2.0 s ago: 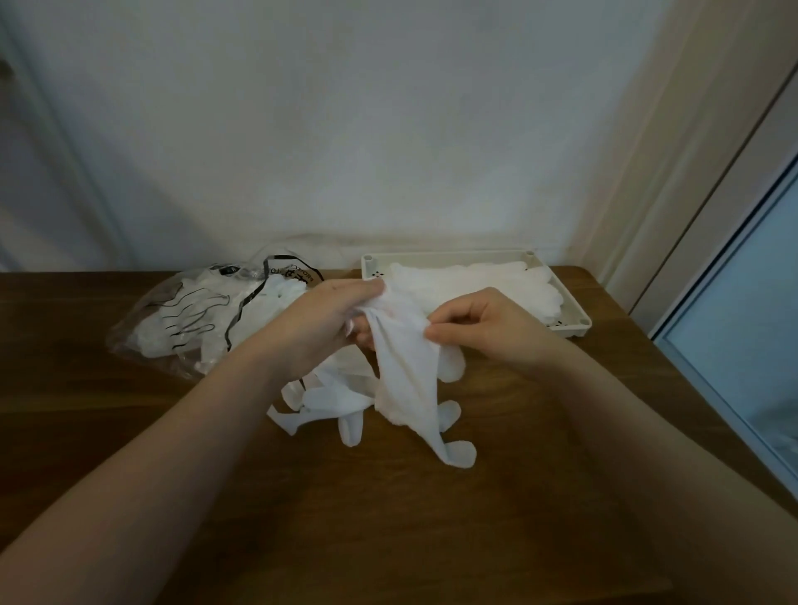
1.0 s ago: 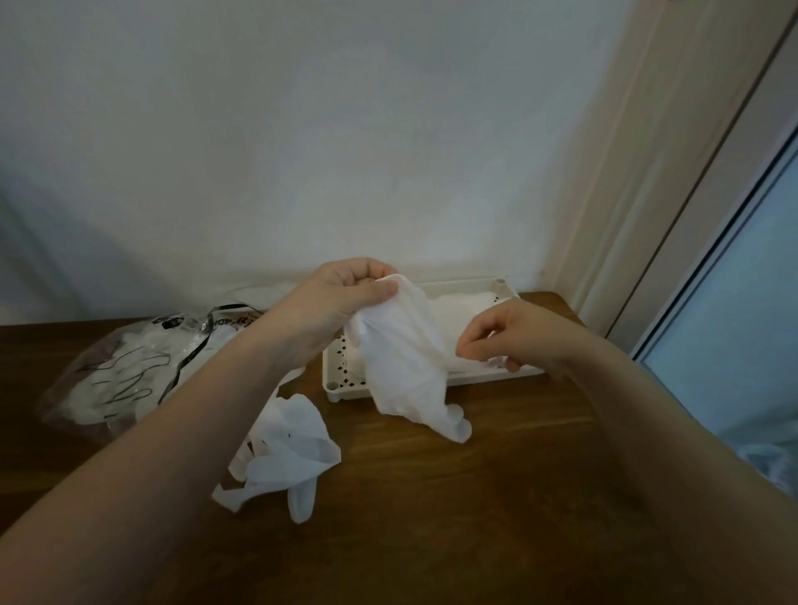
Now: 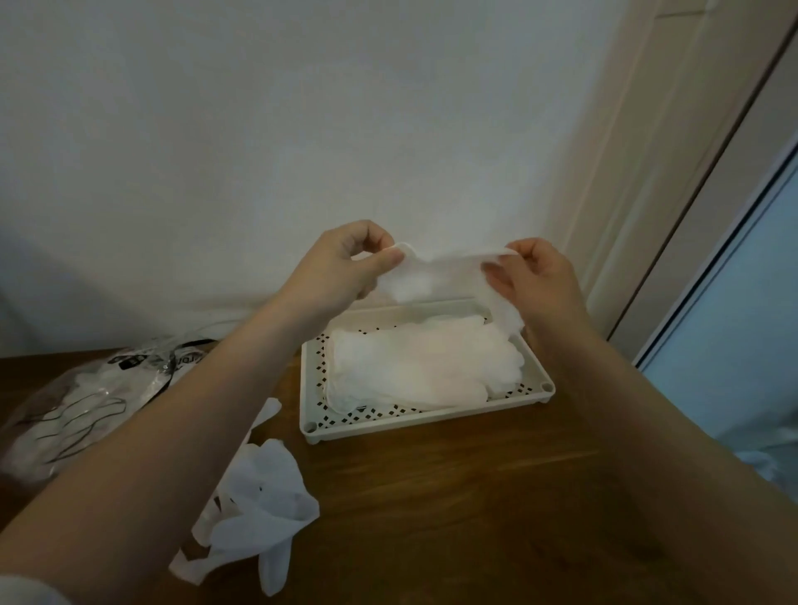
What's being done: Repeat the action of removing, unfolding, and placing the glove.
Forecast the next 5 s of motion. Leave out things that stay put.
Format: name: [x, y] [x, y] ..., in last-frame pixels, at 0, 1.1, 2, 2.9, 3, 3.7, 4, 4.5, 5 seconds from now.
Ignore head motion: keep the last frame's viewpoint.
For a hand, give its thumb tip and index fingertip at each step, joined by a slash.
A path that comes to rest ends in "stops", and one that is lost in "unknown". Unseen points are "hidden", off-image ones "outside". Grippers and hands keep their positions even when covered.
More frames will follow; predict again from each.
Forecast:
white disposable glove: [449, 274] [407, 362] hidden hidden hidden hidden hidden hidden hidden
white disposable glove: [259, 509] [259, 509] [301, 458] [388, 480] [389, 461] [461, 377] [456, 357] [470, 348] [418, 363]
left hand: [401, 248]/[391, 258] [342, 381]/[353, 376] [278, 468]/[279, 468] [329, 381]/[355, 411] [323, 364]/[343, 408] [382, 338]/[391, 354] [391, 335]/[384, 351] [396, 334]/[409, 313] [387, 385]/[380, 345]
right hand: [505, 256]/[500, 260] [441, 372]/[458, 339] [298, 420]/[291, 416] [360, 407]/[366, 453] [375, 418]/[385, 451] [474, 330]/[465, 342] [455, 312]/[453, 326] [398, 352]/[397, 331] [441, 361]/[450, 331]

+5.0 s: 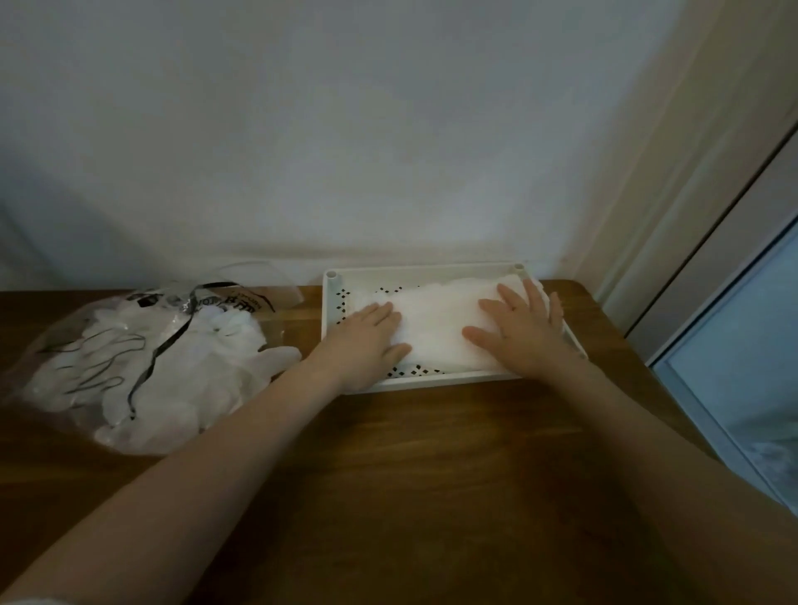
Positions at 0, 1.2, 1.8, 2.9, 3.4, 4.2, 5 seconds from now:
white disposable glove: hidden [215, 374] [283, 317] [399, 443] [427, 424] [489, 363] [460, 320]
clear plastic bag of gloves: [147, 368] [113, 381] [131, 376] [143, 379] stops
left hand: [410, 343]/[404, 303] [201, 395]/[222, 323] [231, 399]/[226, 339] [375, 338]/[389, 360] [449, 335]/[457, 359] [473, 290]/[473, 289] [438, 288]/[418, 285]
right hand: [467, 323]/[477, 293] [218, 355]/[220, 362] [321, 269]/[300, 285] [426, 371]/[448, 391] [437, 386]/[420, 373] [513, 360]/[503, 356] [491, 265]/[501, 246]

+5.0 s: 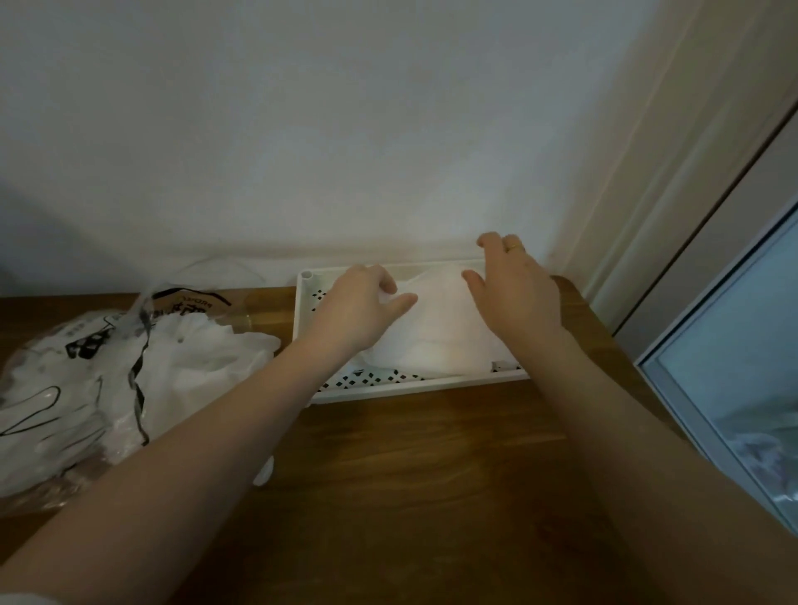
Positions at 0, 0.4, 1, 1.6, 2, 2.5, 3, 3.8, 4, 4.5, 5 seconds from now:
white disposable glove: [439, 322] [413, 326] hidden hidden hidden hidden hidden hidden hidden hidden hidden
white disposable glove: hidden hidden hidden [236, 405] [237, 386] [216, 433] [280, 374] [403, 418] [408, 389] [396, 410] [431, 395]
clear plastic bag of gloves: [106, 393] [106, 393] [106, 393] [91, 399] [81, 403] [67, 392] stops
left hand: [413, 289]/[394, 285] [375, 317]/[380, 287] [313, 307]/[328, 294] [237, 413]/[236, 363] [224, 395]/[227, 352] [205, 352]/[222, 352] [259, 425]/[252, 406] [384, 404]/[398, 403] [375, 393]/[390, 383] [423, 369]/[431, 353] [464, 365]/[474, 340]
right hand: [471, 264]/[481, 243] [429, 327]/[433, 296] [298, 377]/[285, 371] [236, 369]/[232, 381] [301, 336]/[271, 357] [244, 419]/[233, 422] [295, 353]/[276, 379] [413, 355]/[349, 345] [475, 333]/[448, 343] [432, 394]/[406, 362] [451, 354]/[433, 345]

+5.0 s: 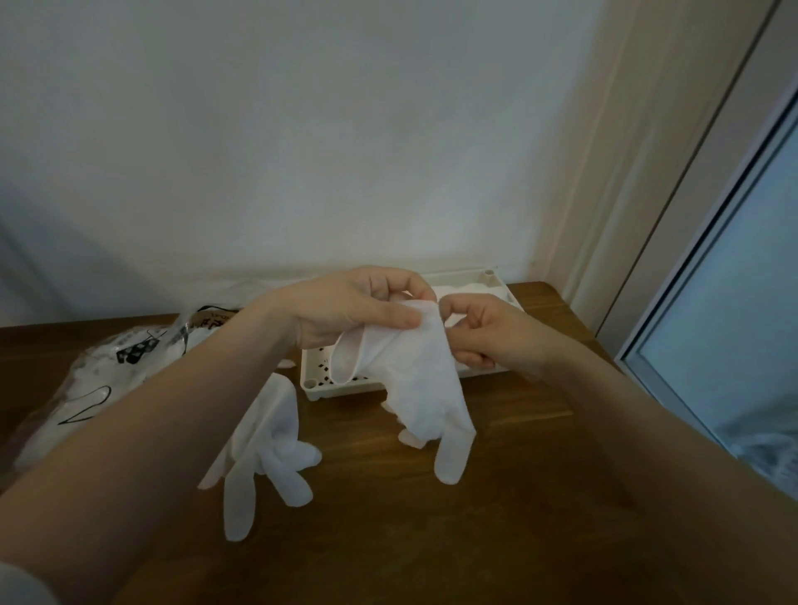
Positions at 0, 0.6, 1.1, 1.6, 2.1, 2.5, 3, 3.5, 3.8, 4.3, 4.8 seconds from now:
white disposable glove: [414, 368] [425, 328] [458, 224] [410, 321] [410, 328] hidden hidden hidden hidden hidden hidden
white disposable glove: [264, 443] [264, 443] [264, 443] [264, 443] [264, 443] [250, 444] [261, 456] [314, 418] [302, 448] [342, 415] [400, 310]
clear plastic bag of gloves: [106, 380] [106, 380] [106, 380] [106, 380] [106, 380] [106, 380] [117, 400] [124, 401] stops
left hand: [427, 329]/[441, 317] [408, 283]/[425, 238] [391, 208]/[398, 217] [366, 326]/[371, 335] [345, 356]/[361, 344] [261, 361]/[303, 335] [229, 424]/[236, 428] [242, 411]/[248, 401] [314, 430]/[323, 411] [297, 350]/[302, 386] [356, 278]/[350, 300]
right hand: [433, 339]/[418, 334] [471, 315]/[468, 318] [502, 224]/[499, 231] [444, 294]/[439, 290] [446, 324]/[464, 296] [264, 420]/[270, 405] [257, 402]/[262, 411] [332, 332]/[321, 345] [280, 379]/[304, 382] [401, 379]/[397, 382] [464, 277]/[458, 277]

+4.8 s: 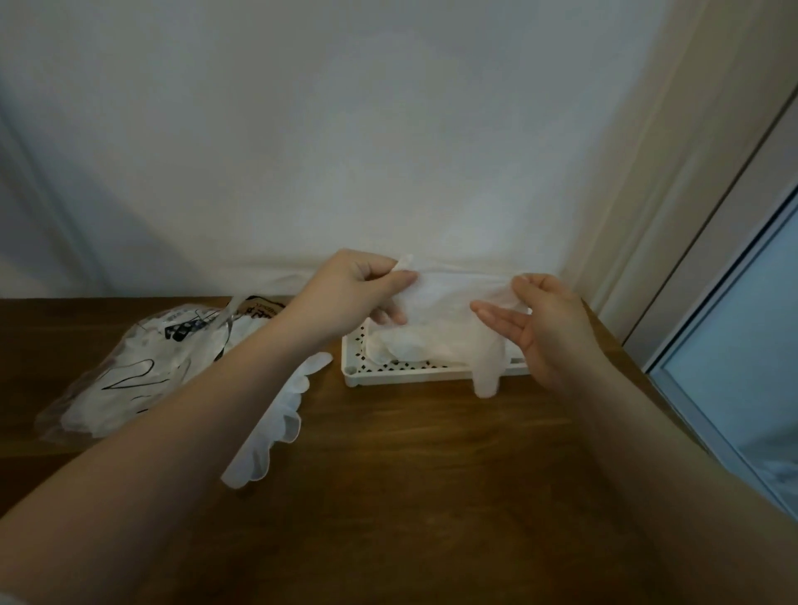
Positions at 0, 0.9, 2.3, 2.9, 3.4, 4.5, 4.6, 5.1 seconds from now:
white disposable glove: [451, 306] [443, 320] hidden hidden hidden hidden hidden hidden
white disposable glove: hidden hidden hidden [265, 358] [359, 359] [417, 354] [428, 358] [466, 344]
clear plastic bag of gloves: [156, 368] [156, 368] [167, 376] [178, 379] [163, 383] [175, 374] stops
left hand: [412, 272]/[400, 293] [397, 332]/[419, 334] [270, 427]/[273, 346] [251, 382]/[259, 344] [283, 400]/[275, 327] [389, 323]/[427, 341] [397, 304]/[438, 350] [428, 285]/[438, 301]
right hand: [511, 279]/[504, 279] [444, 314]/[447, 299] [281, 387]/[280, 395] [301, 323]/[290, 345] [361, 311]/[362, 299] [485, 341]/[465, 332] [483, 343]/[475, 333] [515, 331]/[506, 330]

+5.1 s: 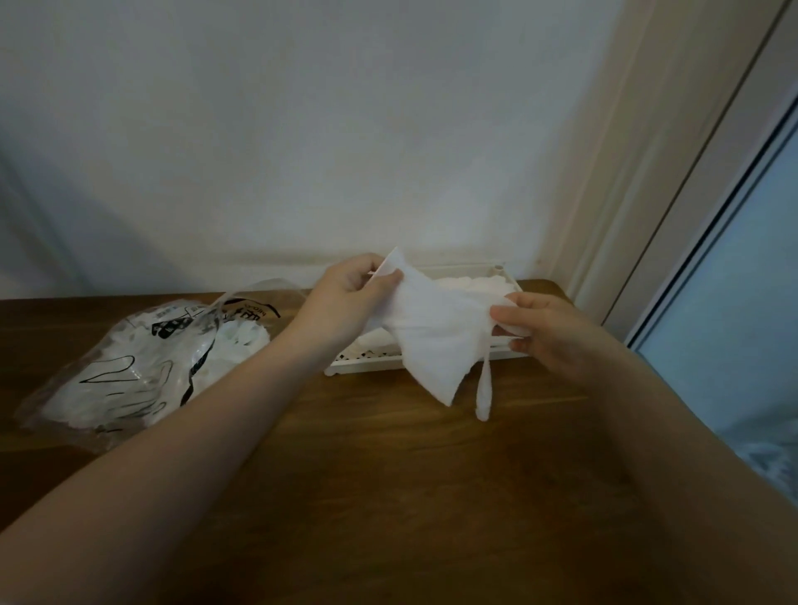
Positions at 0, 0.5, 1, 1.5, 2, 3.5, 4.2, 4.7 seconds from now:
white disposable glove: [436, 327] [482, 275] [437, 258] [438, 310] [419, 315] hidden hidden hidden
white disposable glove: hidden hidden hidden hidden hidden [273, 365] [234, 350] [331, 356]
clear plastic bag of gloves: [150, 368] [150, 368] [150, 368] [150, 368] [150, 368] [141, 380] [99, 392] [99, 392]
left hand: [397, 269]/[406, 285] [438, 237]/[438, 263] [392, 225]/[392, 238] [368, 304]/[378, 304] [353, 321]/[362, 331] [248, 370]/[258, 378] [228, 313]/[219, 304] [297, 347]/[294, 337]
right hand: [484, 313]/[477, 313] [563, 242]/[550, 246] [498, 210]/[496, 219] [485, 303]/[495, 320] [437, 319]/[456, 286] [306, 334]/[292, 338] [242, 374]/[262, 373] [351, 340]/[352, 329]

